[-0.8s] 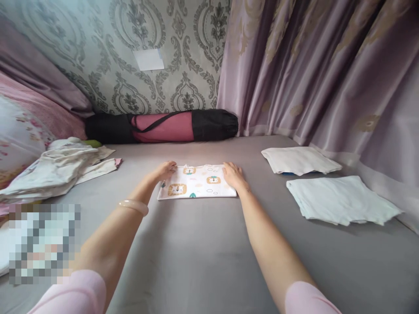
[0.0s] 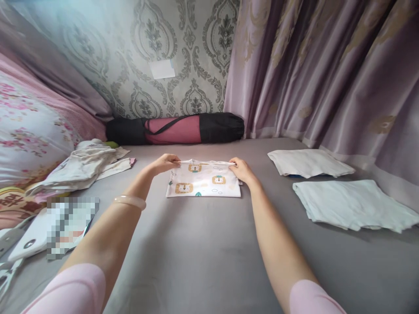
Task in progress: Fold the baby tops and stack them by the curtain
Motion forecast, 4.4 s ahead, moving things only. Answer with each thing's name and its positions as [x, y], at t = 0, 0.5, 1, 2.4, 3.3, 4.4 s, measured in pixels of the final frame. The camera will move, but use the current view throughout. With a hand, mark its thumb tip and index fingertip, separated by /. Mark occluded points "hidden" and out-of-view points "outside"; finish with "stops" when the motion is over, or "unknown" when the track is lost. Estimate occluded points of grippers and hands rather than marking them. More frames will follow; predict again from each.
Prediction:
white baby top with orange lion print: [204, 180] [202, 171] [199, 195] [203, 196] stops
left hand: [181, 166]/[180, 165] [171, 170]/[171, 165] [169, 209]/[177, 210] [199, 193]/[194, 186] [187, 191]/[184, 187] [168, 188]/[172, 180]
right hand: [231, 167]/[228, 164] [233, 167]/[231, 163] [240, 202]/[223, 199] [208, 189]/[210, 181] [226, 178]/[223, 172] [198, 191]/[201, 183]

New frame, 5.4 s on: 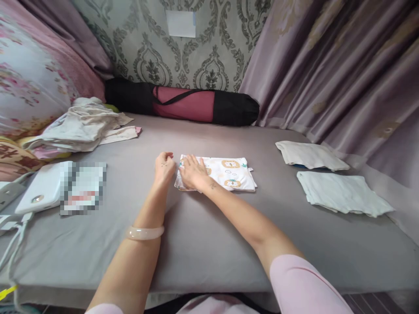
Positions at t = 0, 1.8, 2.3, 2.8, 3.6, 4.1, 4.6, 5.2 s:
white baby top with orange lion print: [217, 174] [207, 176] [214, 176] [249, 168] [353, 189] [338, 191] [337, 193] [335, 189]
right hand: [179, 169]/[184, 160] [249, 170]/[249, 174] [250, 182]/[245, 175] [288, 172]/[284, 171] [413, 188]/[409, 181] [392, 196]/[388, 191] [367, 180]/[361, 180] [361, 175]/[358, 174]

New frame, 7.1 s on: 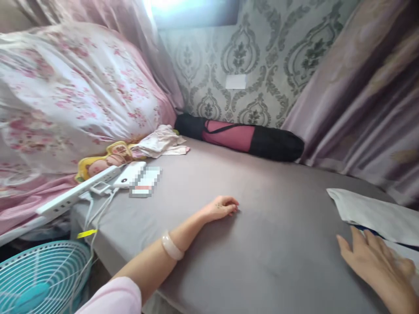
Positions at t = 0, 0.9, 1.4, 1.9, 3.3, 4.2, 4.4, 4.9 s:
pale pink long-sleeved baby top: [159, 141] [159, 141] [159, 141] hidden [222, 172] [245, 203] [247, 205] [249, 203]
left hand: [238, 207]/[241, 208] [215, 189]/[215, 191] [157, 150]/[159, 149] unknown
right hand: [342, 234]/[345, 223] [221, 200]/[224, 192] [220, 202]/[223, 192] [220, 202]/[223, 191] [242, 181]/[243, 171] [274, 199]/[270, 200] [263, 198]/[257, 181] [258, 193]/[253, 191]

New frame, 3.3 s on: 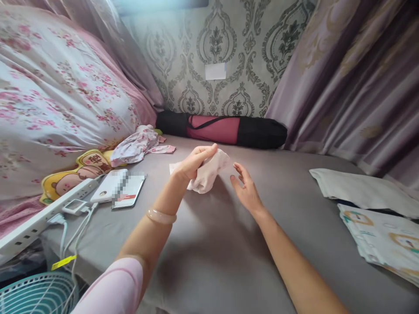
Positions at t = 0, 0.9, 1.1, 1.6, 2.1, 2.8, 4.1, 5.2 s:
pale pink long-sleeved baby top: [208, 171] [237, 198] [238, 200] [240, 199] [236, 193] [241, 192] [248, 161] [257, 155]
left hand: [217, 144]/[213, 160] [235, 182]/[236, 182] [243, 183]/[243, 184] [241, 179]/[236, 184] [224, 176]/[224, 176] [223, 186]/[220, 184] [229, 121]/[225, 121] [223, 117]/[223, 115]
right hand: [231, 176]/[232, 165] [264, 189]/[260, 190] [254, 190]/[247, 173] [248, 187]/[243, 185] [254, 180]/[251, 178] [262, 172]/[260, 176] [293, 143]/[287, 141] [309, 120]/[300, 122]

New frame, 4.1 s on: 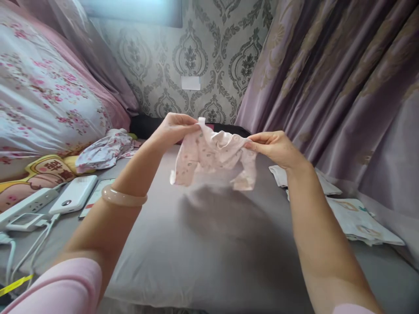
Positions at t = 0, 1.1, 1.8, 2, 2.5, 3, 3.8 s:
pale pink long-sleeved baby top: [215, 154] [221, 149] [211, 208] [208, 223] [210, 212] [210, 197] [210, 196]
left hand: [201, 124]/[198, 125] [197, 122]/[197, 120] [173, 131]/[175, 129] [187, 161]/[186, 163] [191, 170]/[191, 171] [197, 161]/[196, 163] [207, 174]/[207, 170]
right hand: [245, 141]/[244, 140] [254, 126]/[251, 127] [262, 147]/[259, 146] [236, 167]/[237, 171] [227, 175]/[227, 176] [229, 168]/[229, 170] [233, 168]/[230, 168]

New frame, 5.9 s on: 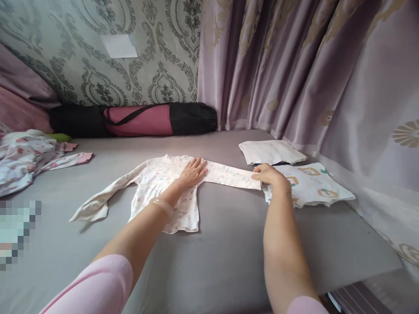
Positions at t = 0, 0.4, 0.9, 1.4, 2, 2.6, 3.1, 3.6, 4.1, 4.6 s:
pale pink long-sleeved baby top: [168, 190] [168, 192] [168, 192] [168, 192] [167, 194] [171, 194] [168, 189] [174, 187] [177, 187] [177, 187]
left hand: [206, 170]/[205, 162] [206, 171]/[206, 162] [205, 171]/[204, 161] [118, 179]/[120, 176] [77, 195]/[88, 185] [85, 195]/[74, 201] [66, 181]/[62, 176] [69, 184]/[75, 179] [129, 163]/[132, 156] [137, 169]/[137, 164]
right hand: [254, 178]/[252, 177] [219, 169]/[216, 165] [219, 170]/[224, 164] [219, 169]/[224, 164] [220, 170]/[225, 164] [153, 162]/[152, 163] [143, 165]/[146, 163] [137, 168]/[144, 160] [140, 171]/[146, 159] [143, 168]/[149, 158]

